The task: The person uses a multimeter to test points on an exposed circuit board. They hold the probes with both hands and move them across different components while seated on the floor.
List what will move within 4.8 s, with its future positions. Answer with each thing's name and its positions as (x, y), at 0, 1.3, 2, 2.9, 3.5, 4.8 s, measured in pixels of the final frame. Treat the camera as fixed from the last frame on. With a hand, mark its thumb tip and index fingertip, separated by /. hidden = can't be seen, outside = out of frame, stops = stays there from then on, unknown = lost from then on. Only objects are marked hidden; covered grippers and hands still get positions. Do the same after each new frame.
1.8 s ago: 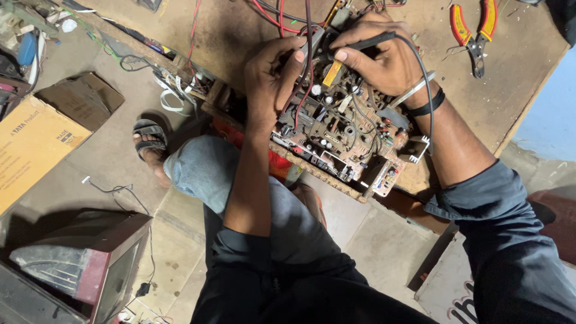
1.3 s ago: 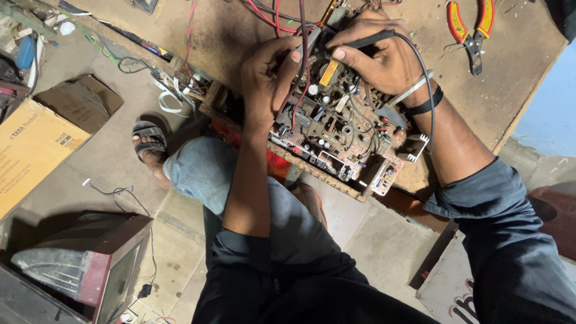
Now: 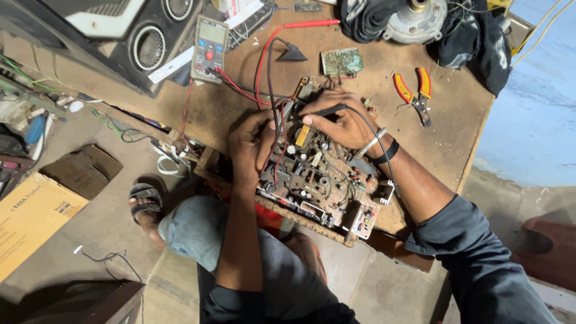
black multimeter probe: (324, 112) (327, 109) (373, 83) (326, 112) (323, 108) (329, 102)
right hand: (306, 122)/(304, 115) (308, 120)/(305, 114) (361, 72)/(351, 79) (305, 121)/(304, 116) (307, 117)/(305, 112) (316, 109)/(315, 108)

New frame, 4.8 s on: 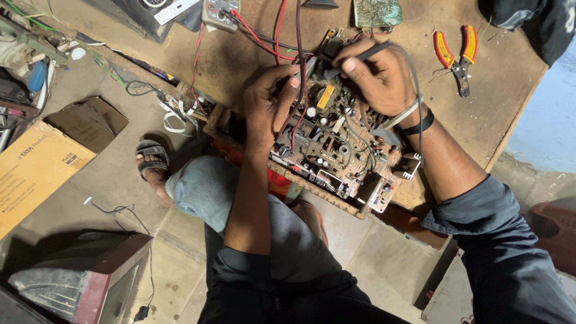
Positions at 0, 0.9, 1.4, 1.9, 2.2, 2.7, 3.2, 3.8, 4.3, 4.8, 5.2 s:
black multimeter probe: (362, 57) (386, 53) (368, 66) (362, 65) (373, 61) (377, 55) (377, 57) (390, 50) (373, 53) stops
right hand: (346, 64)/(344, 64) (367, 57)/(366, 63) (354, 77)/(344, 79) (340, 80)/(343, 82) (344, 70)/(342, 76) (348, 62)/(337, 82) (346, 66)/(341, 83) (356, 55)/(348, 74) (344, 61)/(337, 80) stops

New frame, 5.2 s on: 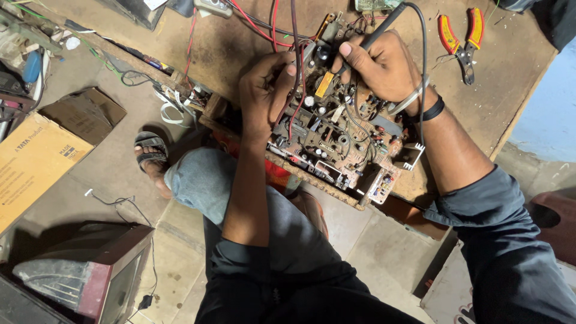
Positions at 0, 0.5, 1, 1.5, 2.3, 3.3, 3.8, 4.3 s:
black multimeter probe: (374, 35) (386, 37) (374, 54) (367, 74) (366, 45) (365, 46) (367, 48) (423, 2)
right hand: (344, 45)/(338, 67) (355, 42)/(345, 67) (345, 66)/(340, 83) (331, 89)/(341, 86) (335, 57)/(329, 84) (335, 57)/(328, 84) (336, 60)/(331, 85) outside/(407, 14)

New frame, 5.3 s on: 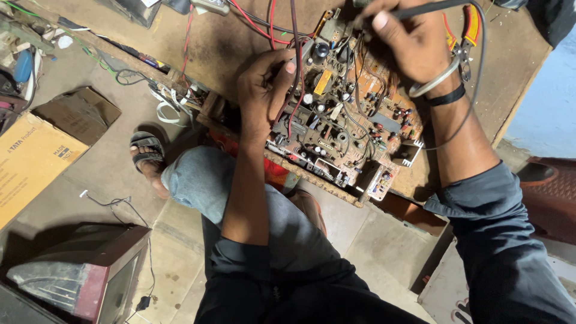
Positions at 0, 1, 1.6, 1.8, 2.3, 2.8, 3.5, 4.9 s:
black multimeter probe: (409, 13) (379, 36) (375, 34) stops
right hand: (384, 23)/(376, 25) (352, 52)/(351, 55) (350, 52)/(350, 60) (350, 49)/(350, 58) (351, 53)/(349, 58) (350, 54)/(350, 58) (344, 58)/(344, 61) (343, 48)/(348, 42)

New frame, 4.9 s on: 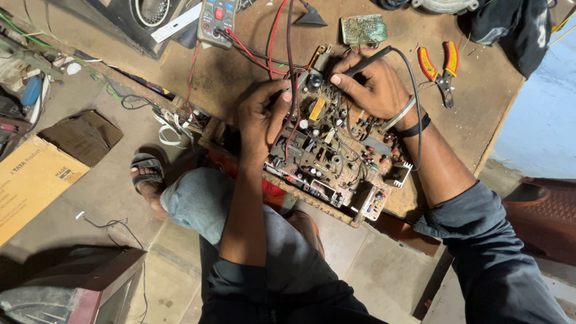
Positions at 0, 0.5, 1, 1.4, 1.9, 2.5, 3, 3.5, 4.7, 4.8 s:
black multimeter probe: (361, 66) (367, 59) (365, 59) (361, 63) (380, 51) (378, 47) (371, 54) (350, 66) stops
right hand: (334, 81)/(338, 75) (340, 69)/(343, 69) (336, 70)/(340, 70) (335, 75)/(338, 71) (349, 56)/(353, 60) (350, 51)/(360, 48) (353, 49)/(351, 40) (326, 90)/(341, 48) stops

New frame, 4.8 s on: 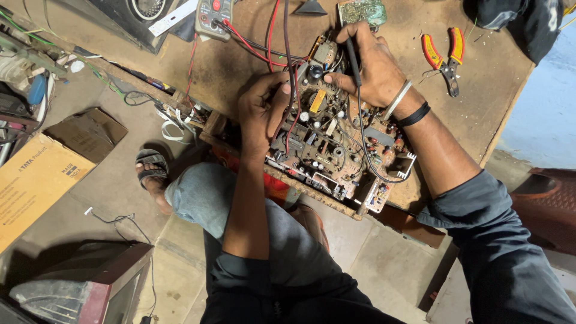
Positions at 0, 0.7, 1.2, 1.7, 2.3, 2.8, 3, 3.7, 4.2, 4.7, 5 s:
black multimeter probe: (352, 58) (434, 34) (421, 47) (429, 56) (402, 71) (394, 71) (389, 74) (384, 60) (359, 53) (380, 60) (374, 63)
right hand: (327, 81)/(344, 38) (405, 8)/(409, 0) (399, 34)/(383, 31) (402, 42)/(388, 52) (371, 84)/(358, 89) (369, 80)/(354, 86) (361, 81)/(347, 87) (356, 57)/(361, 53) (364, 50)/(357, 55) (398, 45)/(387, 56) (368, 63)/(362, 69)

